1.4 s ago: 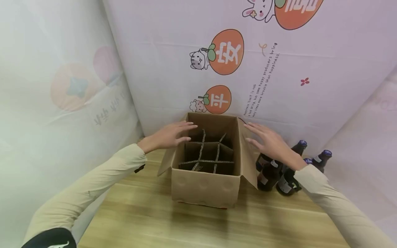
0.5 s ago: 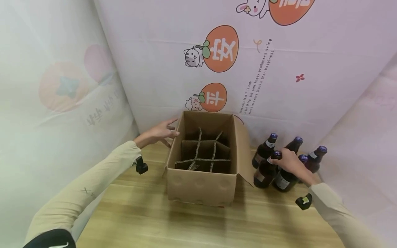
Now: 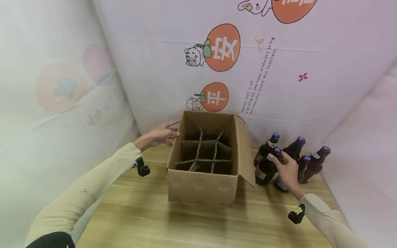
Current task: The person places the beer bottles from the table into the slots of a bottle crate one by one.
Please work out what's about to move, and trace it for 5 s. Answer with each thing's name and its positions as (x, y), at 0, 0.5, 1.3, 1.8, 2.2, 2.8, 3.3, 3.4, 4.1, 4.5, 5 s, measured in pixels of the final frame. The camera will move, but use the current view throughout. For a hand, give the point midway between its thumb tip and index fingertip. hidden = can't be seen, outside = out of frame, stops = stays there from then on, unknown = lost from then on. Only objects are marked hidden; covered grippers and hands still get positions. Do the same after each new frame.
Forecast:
brown beer bottle with blue cap: (266, 169) (266, 168) (268, 164) (269, 157) (271, 149) (274, 119) (247, 110) (243, 109) (211, 114) (202, 117) (203, 116)
right hand: (276, 155) (275, 151) (276, 148) (282, 137) (288, 126) (298, 93) (267, 83) (262, 81) (221, 91) (211, 95) (214, 94)

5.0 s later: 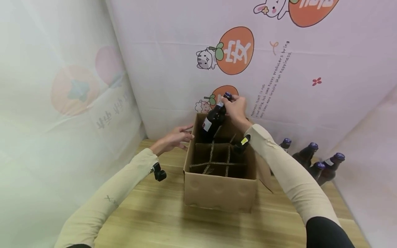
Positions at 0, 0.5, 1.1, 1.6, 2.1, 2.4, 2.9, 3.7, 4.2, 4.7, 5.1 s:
brown beer bottle with blue cap: (215, 119) (206, 131) (204, 137) stops
brown beer bottle with blue cap: (283, 147) (283, 147) (283, 147) (283, 147) (283, 147) (283, 147) (283, 147) (283, 147) (283, 147) (283, 147) (284, 156)
right hand: (225, 97) (210, 122) (209, 135) (210, 128) (217, 124) (226, 124) (245, 124) (277, 131) (287, 139) (293, 141) (286, 143)

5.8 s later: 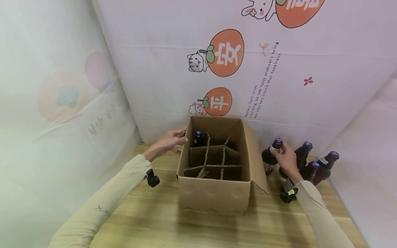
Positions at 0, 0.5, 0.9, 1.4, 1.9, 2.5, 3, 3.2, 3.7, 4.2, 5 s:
brown beer bottle with blue cap: (270, 156) (269, 157) (269, 156) (268, 156) (271, 153) (277, 136) (273, 112) (266, 105) (237, 108) (226, 119) (216, 124)
right hand: (278, 143) (274, 146) (274, 147) (277, 145) (283, 132) (288, 111) (287, 86) (284, 81) (254, 81) (237, 97) (220, 103)

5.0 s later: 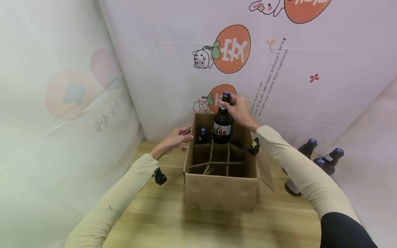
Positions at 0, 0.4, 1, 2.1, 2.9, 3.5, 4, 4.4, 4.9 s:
brown beer bottle with blue cap: (223, 121) (221, 123) (222, 131) (221, 135) stops
right hand: (225, 100) (219, 105) (225, 125) (224, 127) (237, 122) (248, 120) (264, 125) (280, 134) unknown

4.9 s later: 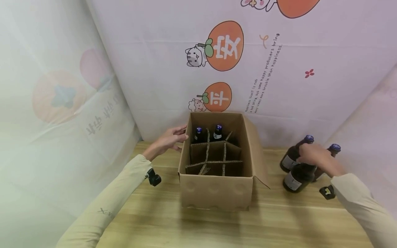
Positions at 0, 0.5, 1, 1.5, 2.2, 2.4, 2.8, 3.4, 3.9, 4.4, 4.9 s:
brown beer bottle with blue cap: (293, 179) (293, 176) (279, 162) (278, 159) (276, 158) (277, 159) (279, 160) (281, 155) (286, 146) (294, 119) (281, 109)

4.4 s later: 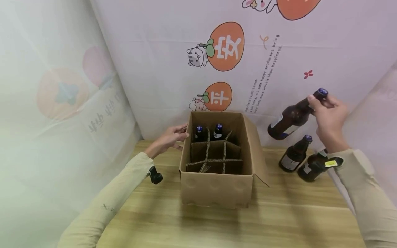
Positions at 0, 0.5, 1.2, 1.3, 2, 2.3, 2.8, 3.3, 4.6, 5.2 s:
brown beer bottle with blue cap: (293, 117) (279, 106) (245, 110) (240, 113) (221, 133) (223, 134) (220, 136) (218, 137) (214, 149) (215, 150)
right hand: (316, 93) (306, 78) (260, 82) (255, 85) (231, 108) (237, 114) (232, 121) (228, 122) (216, 148) (216, 138)

